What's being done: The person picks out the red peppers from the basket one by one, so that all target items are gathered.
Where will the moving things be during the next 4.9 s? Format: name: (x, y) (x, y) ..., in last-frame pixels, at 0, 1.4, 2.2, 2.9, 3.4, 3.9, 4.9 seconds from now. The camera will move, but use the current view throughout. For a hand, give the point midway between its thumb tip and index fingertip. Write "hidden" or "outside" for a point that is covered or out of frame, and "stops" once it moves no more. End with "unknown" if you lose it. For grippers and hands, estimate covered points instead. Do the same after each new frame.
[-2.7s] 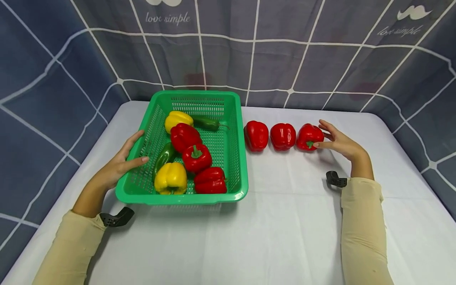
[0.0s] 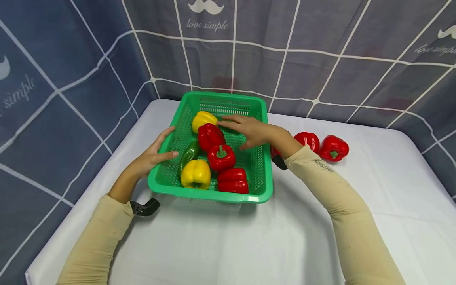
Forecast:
red bell pepper: (211, 136) (208, 138) (215, 132) (224, 127) (237, 123) (253, 120) (281, 132)
right hand: (227, 136) (212, 135) (214, 131) (225, 126) (238, 122) (255, 119) (285, 132)

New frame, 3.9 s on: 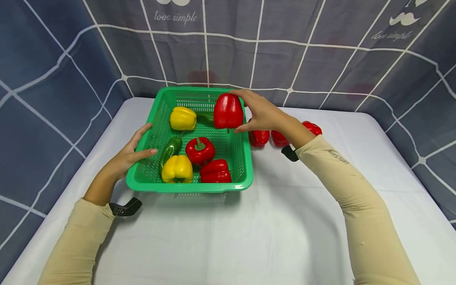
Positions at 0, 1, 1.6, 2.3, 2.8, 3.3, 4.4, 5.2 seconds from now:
red bell pepper: (228, 112) (256, 121) (264, 128) (265, 139) (265, 147) (264, 154) (265, 158) (265, 159)
right hand: (230, 111) (259, 121) (269, 128) (269, 139) (269, 147) (266, 155) (267, 160) (270, 159)

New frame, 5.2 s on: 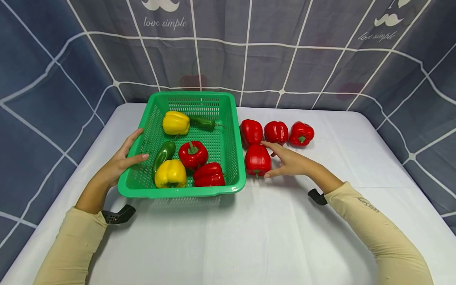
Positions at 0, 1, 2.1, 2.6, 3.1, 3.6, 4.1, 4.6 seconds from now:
right hand: (262, 160) (263, 160) (264, 160) (264, 159) (264, 156) (261, 153) (254, 145) (234, 141)

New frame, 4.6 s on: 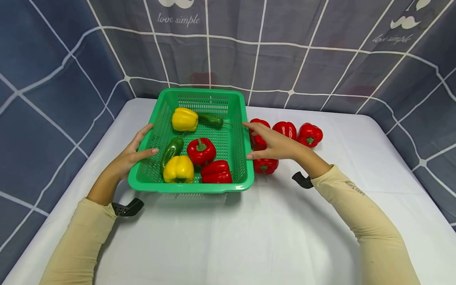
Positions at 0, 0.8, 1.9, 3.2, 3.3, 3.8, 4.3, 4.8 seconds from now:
red bell pepper: (201, 151) (201, 151) (200, 153) (199, 146) (199, 145) (197, 147) (198, 145) (201, 140)
right hand: (243, 140) (231, 137) (201, 158) (198, 146) (199, 145) (194, 146) (195, 146) (198, 141)

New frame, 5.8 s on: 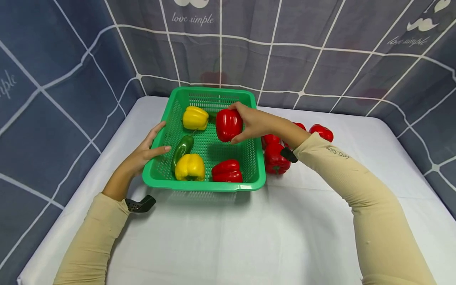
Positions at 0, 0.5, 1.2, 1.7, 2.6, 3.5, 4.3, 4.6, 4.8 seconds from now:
red bell pepper: (229, 125) (248, 119) (277, 120) (294, 126) (304, 152) (301, 158) stops
right hand: (227, 126) (248, 120) (279, 120) (297, 126) (306, 154) (301, 160) stops

